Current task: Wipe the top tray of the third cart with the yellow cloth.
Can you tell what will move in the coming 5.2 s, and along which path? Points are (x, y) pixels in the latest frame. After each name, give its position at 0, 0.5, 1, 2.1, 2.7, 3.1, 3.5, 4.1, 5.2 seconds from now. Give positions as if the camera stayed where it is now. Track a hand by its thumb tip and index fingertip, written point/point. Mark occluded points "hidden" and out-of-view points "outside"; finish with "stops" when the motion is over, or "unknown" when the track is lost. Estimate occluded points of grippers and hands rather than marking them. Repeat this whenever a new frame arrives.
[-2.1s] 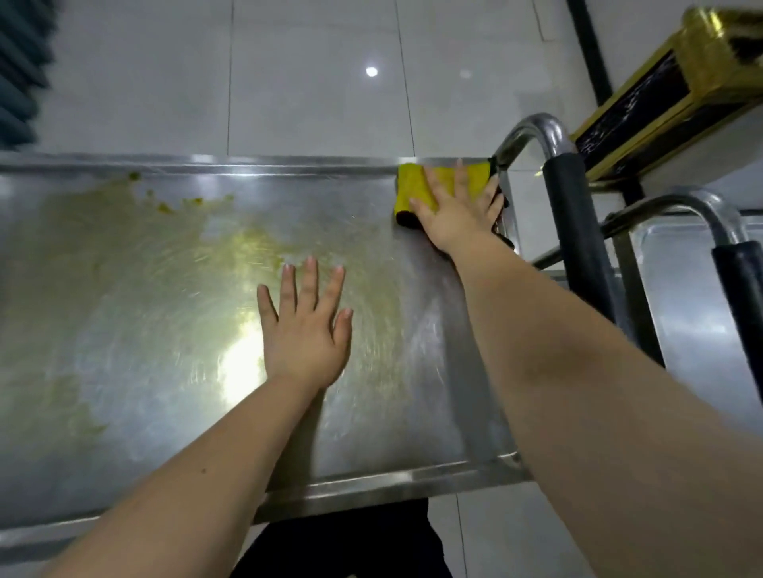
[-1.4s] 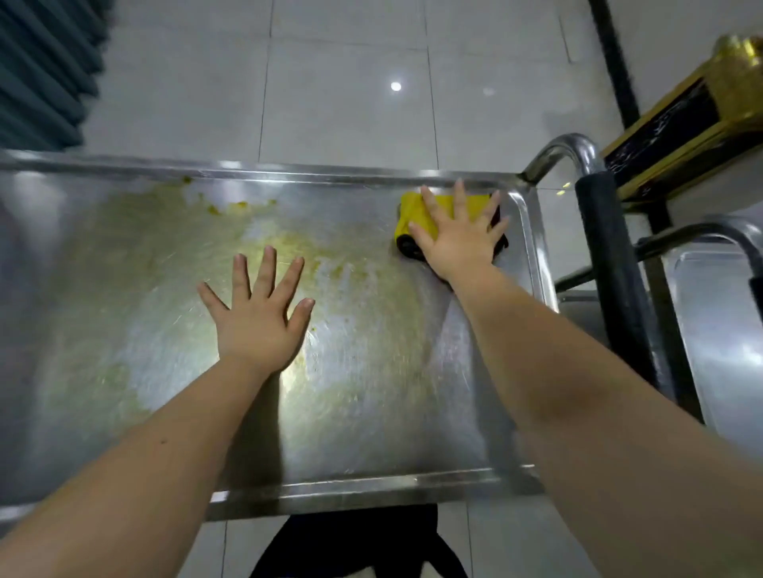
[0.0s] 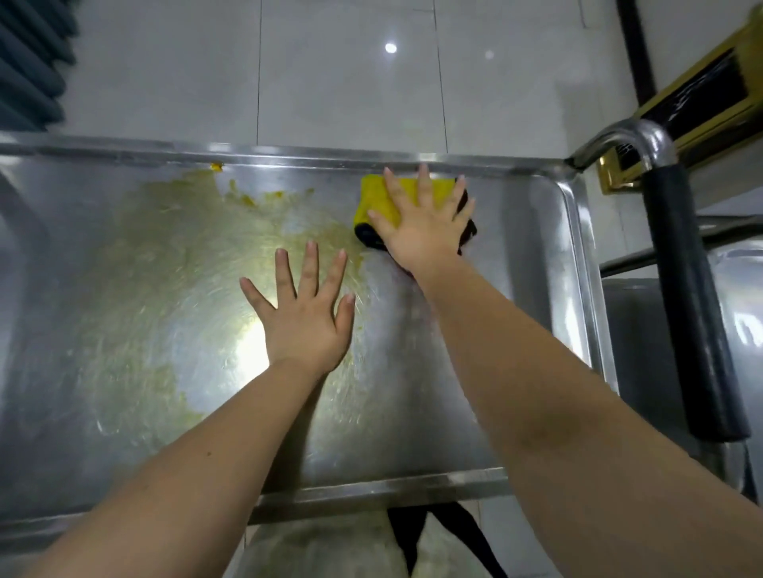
yellow cloth with black trim: (412, 212) (522, 202) (489, 258) (405, 386) (498, 407) (395, 425) (411, 413) (352, 260) (309, 380)
left hand: (346, 292)/(337, 251) (355, 280)/(347, 240) (356, 275)/(337, 233) (323, 317)/(325, 276) (329, 317)/(329, 276) (328, 317)/(328, 276) (333, 312)/(333, 271) (249, 249)/(250, 209) (251, 235)/(251, 192)
right hand: (371, 207)/(394, 167) (484, 189)/(516, 164) (455, 263)/(483, 226) (371, 411)/(383, 351) (466, 419)/(489, 365) (359, 451)/(374, 390) (368, 431)/(388, 372) (310, 268)/(332, 223) (263, 406)/(285, 347)

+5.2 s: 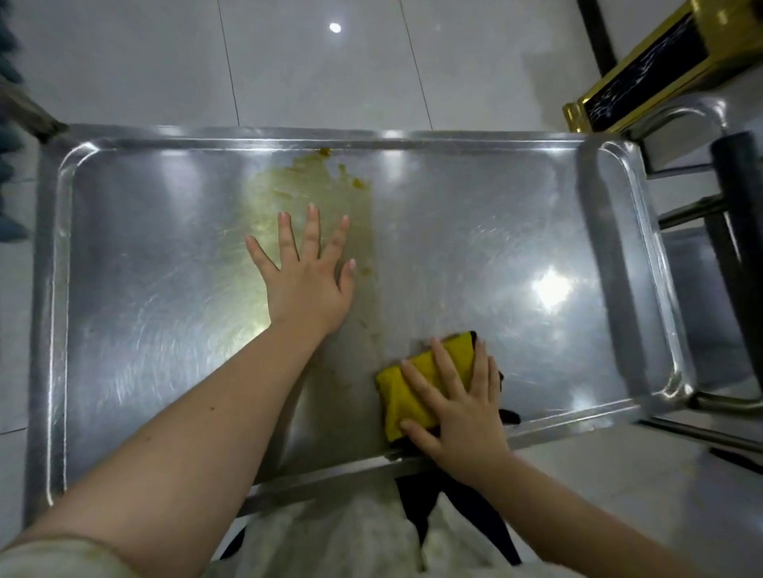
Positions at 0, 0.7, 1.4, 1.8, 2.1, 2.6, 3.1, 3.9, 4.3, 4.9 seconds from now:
yellow cloth with black trim: (436, 386) (416, 374) (467, 170) (313, 175) (437, 186) (476, 226) (499, 287) (352, 428) (524, 380) (520, 398)
left hand: (348, 258)/(339, 215) (265, 242)/(251, 203) (266, 224)/(236, 184) (262, 230)/(231, 189) (237, 313)/(215, 270) (239, 304)/(215, 259) (241, 381)/(235, 333) (268, 408)/(258, 361) (292, 401)/(281, 355) (297, 401)/(286, 355)
right hand: (399, 418)/(403, 360) (384, 411)/(383, 353) (437, 170)/(461, 140) (279, 191)/(286, 142) (399, 179)/(430, 151) (443, 221)/(476, 197) (469, 282)/(500, 256) (313, 464)/(316, 405) (482, 381)/(511, 343) (482, 402)/(509, 358)

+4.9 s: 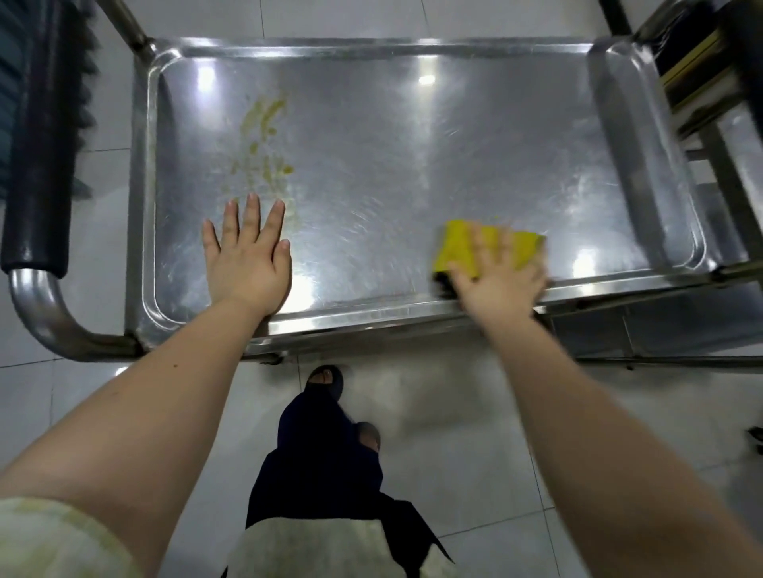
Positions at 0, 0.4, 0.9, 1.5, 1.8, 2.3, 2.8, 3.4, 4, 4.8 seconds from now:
yellow cloth with black trim: (489, 260) (490, 255) (289, 277) (267, 111) (279, 181) (262, 81) (275, 157) (178, 69) (212, 77) (186, 189)
left hand: (281, 238)/(274, 201) (280, 237)/(274, 200) (250, 221)/(253, 196) (305, 93)/(298, 64) (321, 177)/(313, 142) (301, 62)/(285, 42) (318, 146)/(302, 126) (211, 44)/(180, 26) (249, 55)/(223, 35) (231, 182)/(212, 153)
right hand: (452, 262)/(479, 225) (459, 256)/(480, 224) (300, 246)/(308, 217) (352, 138)/(356, 106) (352, 140)/(354, 106) (350, 134)/(356, 102) (346, 149)/(353, 123) (347, 139)/(354, 112) stops

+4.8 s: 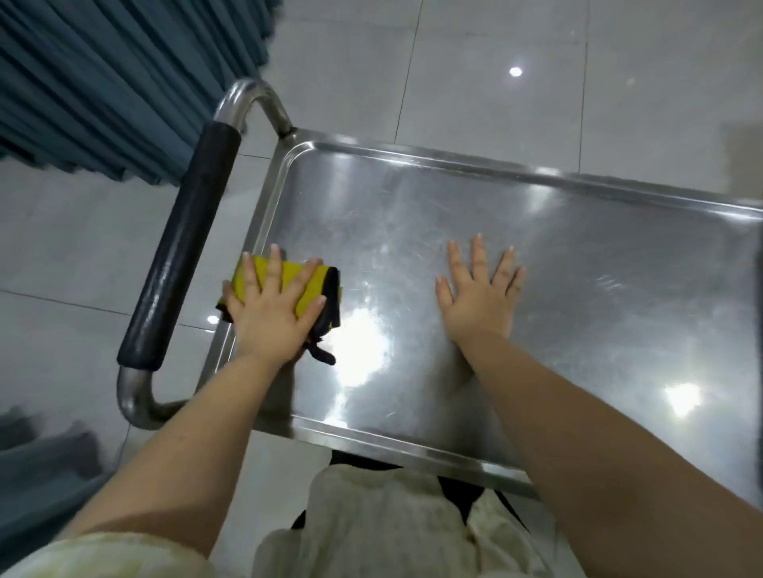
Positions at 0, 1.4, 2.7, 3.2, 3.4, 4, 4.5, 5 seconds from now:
yellow cloth with black trim: (281, 296) (377, 402) (328, 367) (411, 285) (504, 285) (507, 204) (467, 193) (310, 206)
left hand: (321, 298)/(313, 261) (420, 421)/(409, 374) (369, 345)/(335, 315) (454, 279)/(428, 243) (555, 295)/(539, 253) (553, 218)/(545, 178) (508, 208)/(504, 169) (347, 194)/(324, 169)
right hand: (443, 276)/(458, 242) (439, 334)/(444, 296) (558, 320)/(562, 285) (559, 320)/(562, 284) (562, 322)/(571, 283) (556, 317)/(561, 281) (556, 307)/(564, 274) (419, 253)/(432, 223)

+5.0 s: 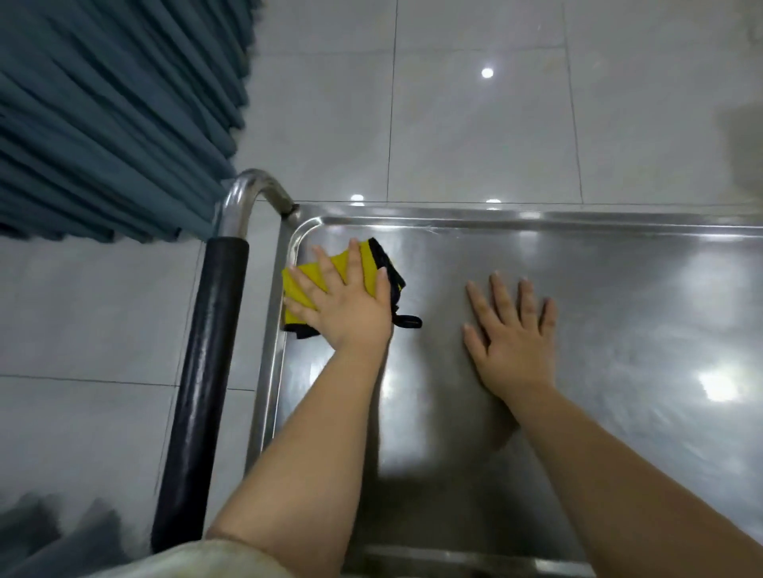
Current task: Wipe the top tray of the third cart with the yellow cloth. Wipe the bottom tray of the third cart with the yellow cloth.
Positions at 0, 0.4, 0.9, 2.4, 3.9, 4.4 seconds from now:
yellow cloth with black trim: (341, 287) (341, 264) (412, 461) (597, 494) outside outside
left hand: (381, 271)/(350, 244) (383, 260)/(365, 223) (465, 464)/(443, 414) (645, 505)/(612, 449) outside outside/(595, 564)
right hand: (468, 326)/(475, 288) (470, 314)/(478, 273) (478, 319)/(486, 279) (677, 329)/(676, 291) outside outside

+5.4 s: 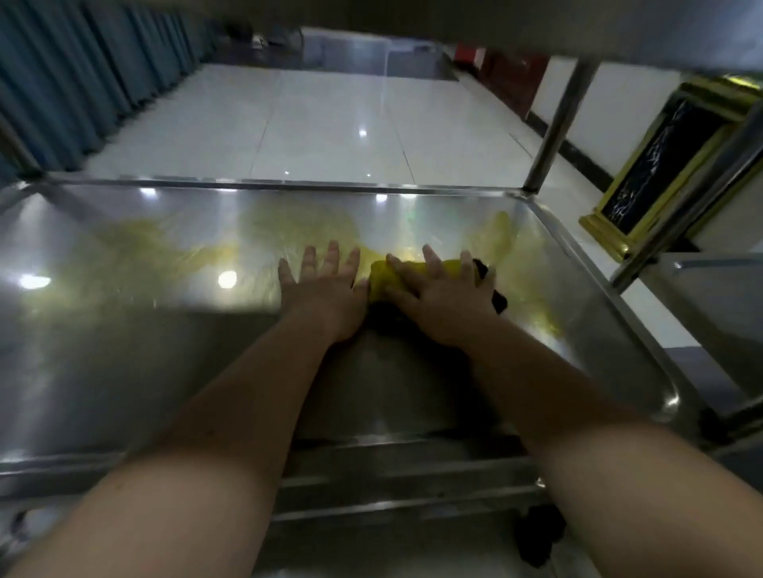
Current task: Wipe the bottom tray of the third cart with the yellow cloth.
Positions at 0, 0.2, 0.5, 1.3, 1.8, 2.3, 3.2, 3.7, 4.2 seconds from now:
yellow cloth with black trim: (432, 290) (421, 238) (467, 396) (438, 239) (410, 274) (442, 335) (415, 408) (397, 406) (389, 401)
left hand: (364, 275)/(355, 244) (359, 272)/(354, 240) (362, 276)/(355, 244) (362, 277)/(355, 245) (347, 279)/(350, 245) (345, 279)/(346, 247) (344, 291)/(343, 259) (288, 316)/(296, 282) (216, 316)/(230, 280)
right hand: (388, 287)/(393, 250) (380, 233)/(391, 209) (439, 410)/(419, 341) (390, 240)/(403, 210) (367, 284)/(375, 243) (407, 343)/(404, 295) (361, 423)/(366, 356) (337, 406)/(353, 345) (324, 388)/(359, 336)

